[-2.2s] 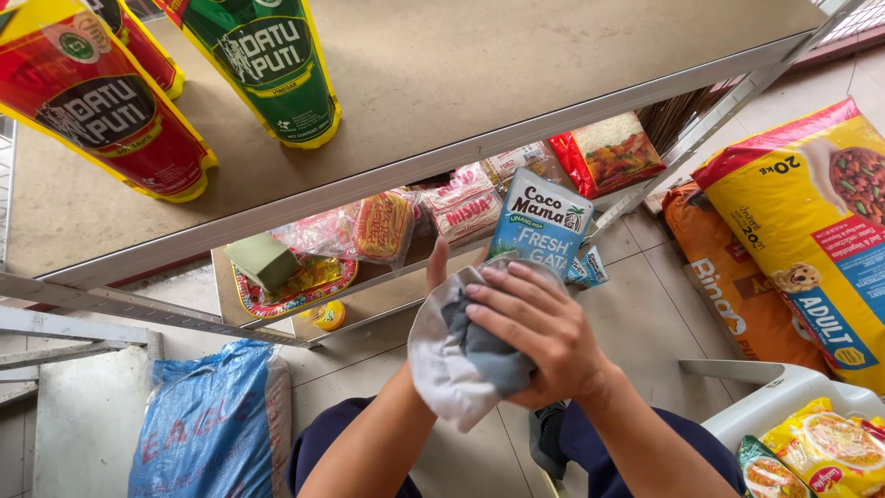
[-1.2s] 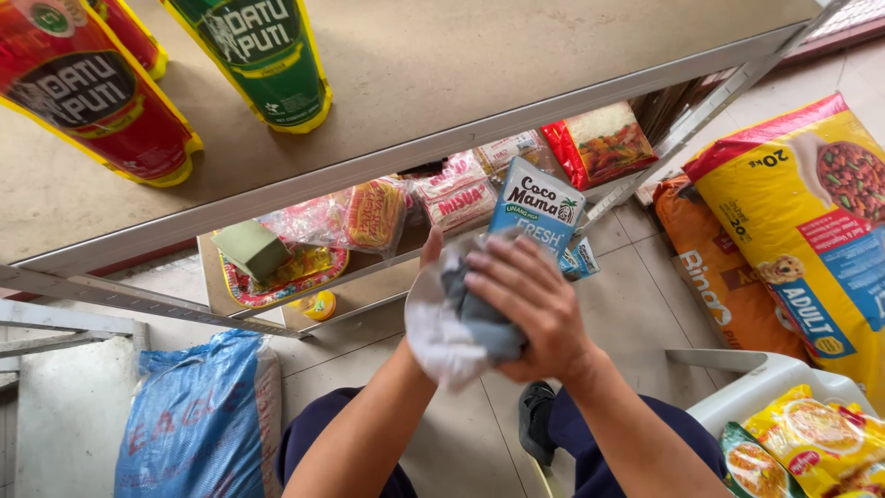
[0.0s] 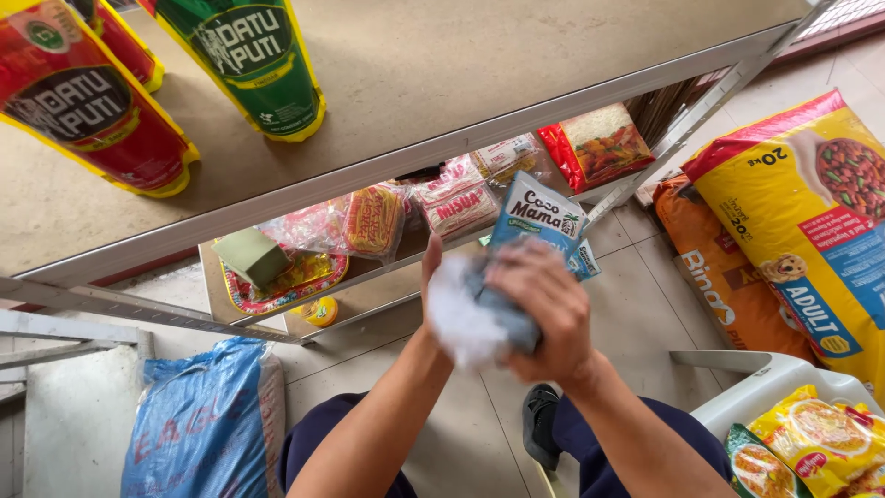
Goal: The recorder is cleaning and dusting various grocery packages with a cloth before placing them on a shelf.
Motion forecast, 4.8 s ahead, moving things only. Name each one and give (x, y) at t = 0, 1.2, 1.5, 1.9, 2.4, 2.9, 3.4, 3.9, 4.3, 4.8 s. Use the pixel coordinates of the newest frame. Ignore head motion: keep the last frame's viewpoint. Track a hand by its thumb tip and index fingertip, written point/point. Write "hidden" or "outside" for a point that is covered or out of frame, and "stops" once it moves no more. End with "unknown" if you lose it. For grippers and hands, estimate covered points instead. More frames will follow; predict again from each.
blue Coco Mama coconut milk pouch: (527, 246) (517, 248) (513, 247) (519, 242) (513, 248) (508, 251) stops
grey and white cloth: (480, 311) (463, 340) (455, 355) (486, 299) (476, 321) (452, 354) (436, 343) (445, 340) (454, 350) (458, 348)
left hand: (423, 239)/(509, 236) (403, 236)/(505, 235) (398, 231)/(501, 233) (398, 235)/(510, 233) (398, 235)/(507, 235) (395, 234)/(498, 233) (389, 241)/(496, 257) (400, 239)/(493, 242) (397, 242)/(494, 250) (392, 235)/(498, 234)
right hand: (490, 320)/(501, 261) (477, 353)/(474, 298) (468, 366)/(463, 314) (490, 324)/(493, 275) (481, 340)/(489, 286) (470, 362)/(471, 309) (460, 365)/(455, 302) (469, 358)/(456, 304) (482, 355)/(472, 300) (468, 367)/(465, 319)

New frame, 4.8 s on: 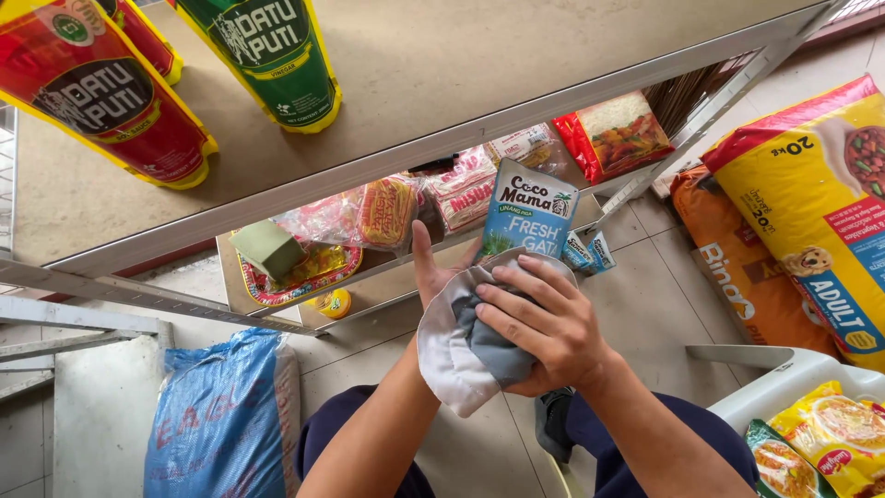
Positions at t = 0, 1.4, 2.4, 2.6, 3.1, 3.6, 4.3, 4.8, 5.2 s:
blue Coco Mama coconut milk pouch: (523, 243) (532, 282) (536, 278) (535, 243) (525, 248) (518, 250) (516, 247) (501, 241) (496, 237)
grey and white cloth: (473, 338) (540, 236) (539, 243) (487, 333) (475, 353) (474, 353) (500, 347) (496, 372) (491, 351)
left hand: (406, 225)/(514, 224) (456, 239)/(547, 250) (465, 243)/(549, 247) (435, 230)/(531, 230) (423, 230)/(517, 222) (417, 222)/(516, 218) (408, 224)/(516, 217) (395, 233)/(493, 221) (398, 235)/(485, 212)
right hand: (482, 357)/(480, 309) (538, 264)/(555, 207) (534, 271)/(564, 203) (493, 346)/(502, 278) (493, 363)/(487, 302) (484, 364)/(479, 310) (511, 363)/(501, 303) (512, 397)/(499, 321) (497, 366)/(503, 306)

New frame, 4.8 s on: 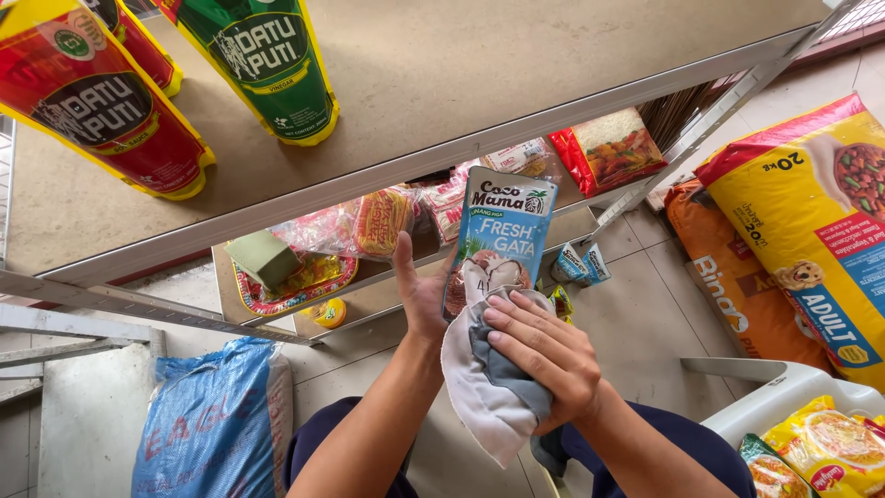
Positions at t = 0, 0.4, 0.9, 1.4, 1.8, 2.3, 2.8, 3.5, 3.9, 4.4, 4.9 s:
blue Coco Mama coconut milk pouch: (498, 249) (493, 246) (500, 245) (530, 278) (522, 289) (519, 285) (524, 279) (528, 253) (529, 252) (523, 277) (519, 280)
grey and white cloth: (492, 379) (487, 358) (496, 337) (528, 273) (544, 248) (537, 254) (523, 273) (479, 328) (476, 335) (515, 275) (534, 249)
left hand: (393, 240)/(490, 229) (396, 243)/(482, 221) (409, 245)/(488, 228) (456, 257)/(528, 250) (449, 257)/(523, 251) (445, 253)/(522, 251) (439, 250)/(525, 253) (434, 243)/(519, 258) (440, 239)/(530, 260) (439, 248)/(518, 244) (437, 245)/(524, 249)
right hand: (509, 404)/(496, 328) (494, 373)/(500, 313) (502, 359)/(512, 301) (539, 290)/(558, 228) (548, 276)/(562, 219) (537, 277)/(558, 223) (526, 290)/(551, 231) (493, 358)/(480, 296) (488, 361)/(479, 300) (520, 312)/(523, 246) (528, 276)/(548, 224)

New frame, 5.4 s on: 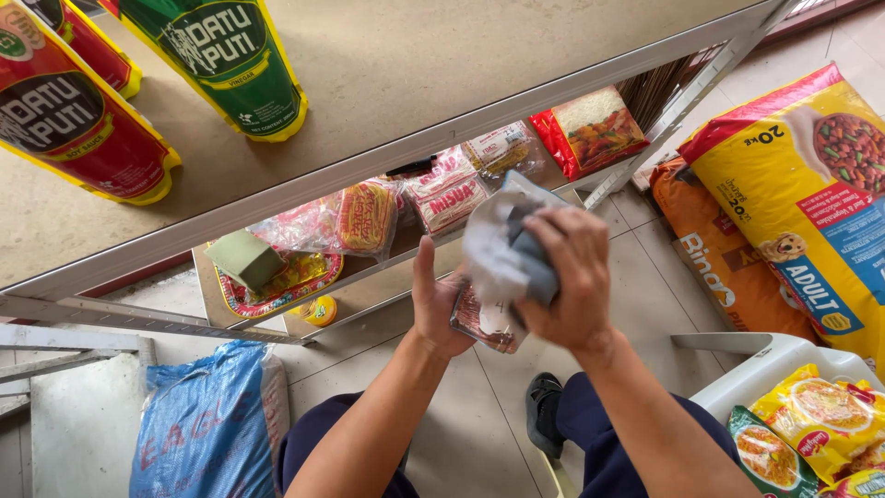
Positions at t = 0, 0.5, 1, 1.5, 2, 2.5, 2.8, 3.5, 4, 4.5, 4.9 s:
blue Coco Mama coconut milk pouch: (506, 270) (514, 246) (512, 230) (501, 224) (508, 224) (513, 233) (514, 236) (510, 234) (504, 239) (514, 239) (516, 239)
grey and white cloth: (509, 252) (485, 285) (470, 313) (449, 344) (459, 330) (471, 319) (468, 337) (475, 333) (458, 366) (487, 308) (480, 333)
left hand: (419, 242)/(510, 239) (410, 242)/(509, 246) (406, 235)/(498, 223) (394, 230)/(487, 210) (397, 230)/(487, 209) (405, 231)/(500, 215) (401, 224)/(497, 220) (398, 223)/(498, 217) (397, 225)/(494, 220) (402, 231)/(517, 230) (404, 224)/(507, 215)
right hand: (513, 276)/(534, 218) (507, 294)/(518, 231) (498, 311)/(495, 251) (475, 347)/(459, 291) (476, 349)/(464, 297) (478, 329)/(483, 276) (481, 355)/(471, 298) (488, 364)/(478, 301) (473, 373)/(471, 321) (493, 316)/(506, 259) (491, 345)/(490, 292)

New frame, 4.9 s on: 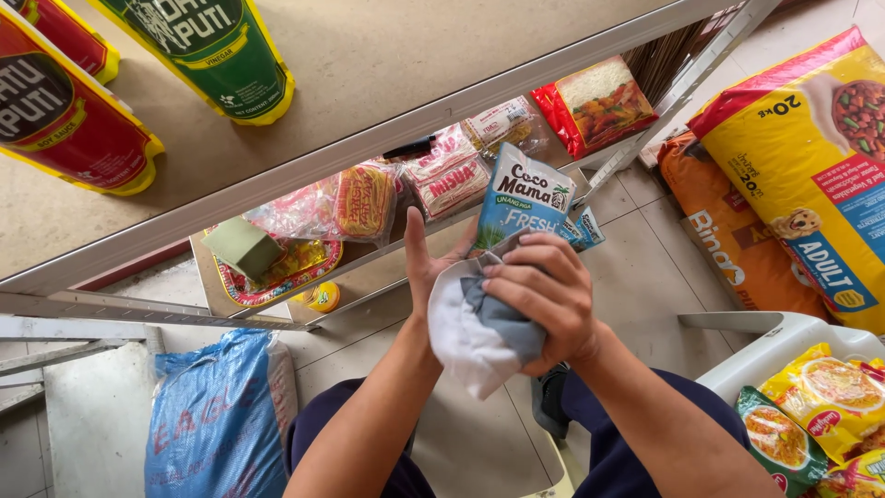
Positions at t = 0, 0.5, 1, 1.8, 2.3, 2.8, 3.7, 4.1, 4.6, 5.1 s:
blue Coco Mama coconut milk pouch: (517, 225) (504, 222) (526, 226) (528, 236) (524, 235) (522, 230) (512, 229) (512, 230) (504, 232) (509, 245)
grey and white cloth: (480, 324) (461, 358) (493, 287) (506, 281) (498, 282) (470, 330) (448, 345) (486, 281) (474, 278) (498, 245)
left hand: (401, 212)/(507, 201) (395, 209)/(500, 195) (419, 221)/(523, 221) (417, 222)/(518, 228) (414, 223)/(519, 231) (412, 220)/(509, 220) (410, 236)/(467, 217) (401, 224)/(511, 220) (401, 222)/(497, 206) (417, 223)/(511, 217)
right hand: (491, 336)/(490, 282) (475, 369)/(467, 315) (506, 291)/(520, 230) (512, 301)/(517, 245) (501, 307)/(510, 246) (491, 343)/(483, 282) (467, 353)/(459, 293) (502, 303)/(501, 235) (492, 307)/(487, 234) (506, 273)/(516, 206)

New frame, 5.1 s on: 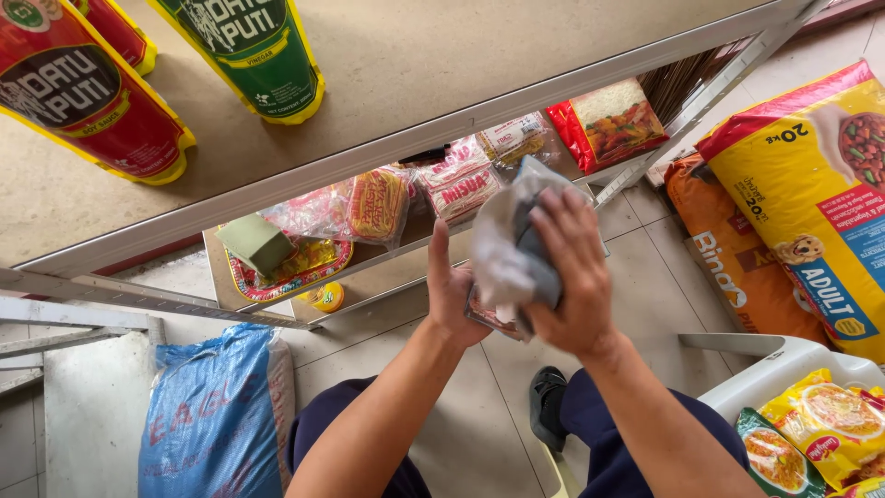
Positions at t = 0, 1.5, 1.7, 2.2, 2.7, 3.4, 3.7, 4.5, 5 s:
grey and white cloth: (514, 252) (495, 260) (506, 245) (490, 267) (507, 269) (473, 349) (473, 361) (509, 287) (514, 278)
left hand: (433, 228)/(525, 225) (430, 224)/(522, 218) (434, 225)/(522, 220) (436, 228)/(524, 224) (425, 220)/(528, 221) (409, 217)/(518, 220) (402, 221)/(516, 223) (428, 229)/(535, 231) (427, 227)/(523, 225)
right hand: (522, 280)/(534, 215) (507, 298)/(523, 222) (518, 282)/(522, 212) (510, 301)/(507, 231) (521, 297)/(512, 234) (497, 366)/(477, 307) (500, 375)/(480, 321) (530, 306)/(525, 251) (535, 299)/(530, 237)

